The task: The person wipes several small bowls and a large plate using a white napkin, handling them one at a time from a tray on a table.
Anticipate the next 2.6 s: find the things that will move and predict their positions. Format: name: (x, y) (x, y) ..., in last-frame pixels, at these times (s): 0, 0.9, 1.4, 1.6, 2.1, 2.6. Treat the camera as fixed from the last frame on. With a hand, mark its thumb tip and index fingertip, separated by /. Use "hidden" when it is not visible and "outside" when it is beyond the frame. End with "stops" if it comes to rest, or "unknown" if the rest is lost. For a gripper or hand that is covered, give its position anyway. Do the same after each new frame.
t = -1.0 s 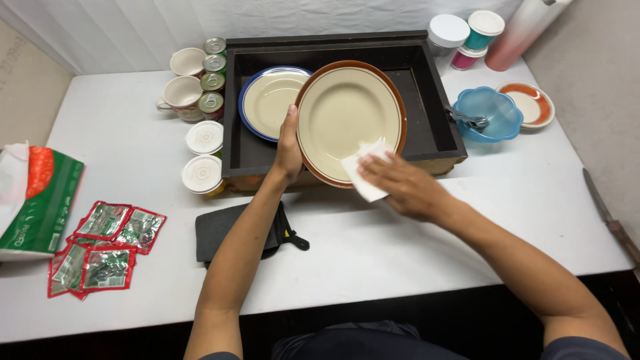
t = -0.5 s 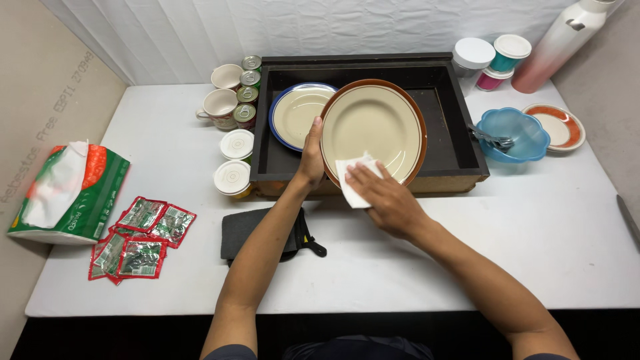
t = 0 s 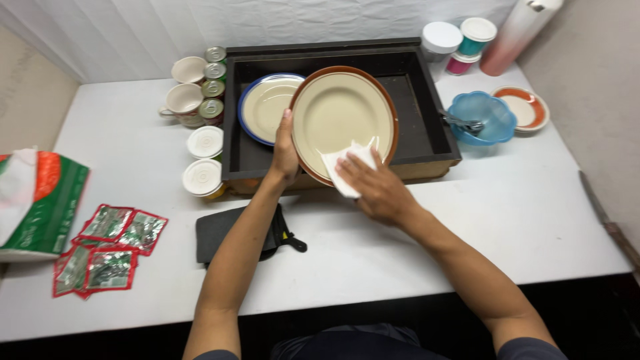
white napkin: (350, 169) (368, 157) (342, 173) (371, 149) (370, 144) (307, 95)
left hand: (286, 111)/(317, 105) (285, 113)/(314, 108) (278, 112)/(308, 108) (280, 114)/(309, 110) (281, 112)/(312, 107) (270, 113)/(303, 108)
right hand: (361, 187)/(339, 166) (368, 182)/(352, 156) (353, 197)/(329, 173) (373, 174)/(360, 148) (368, 168)/(358, 138) (310, 120)/(293, 91)

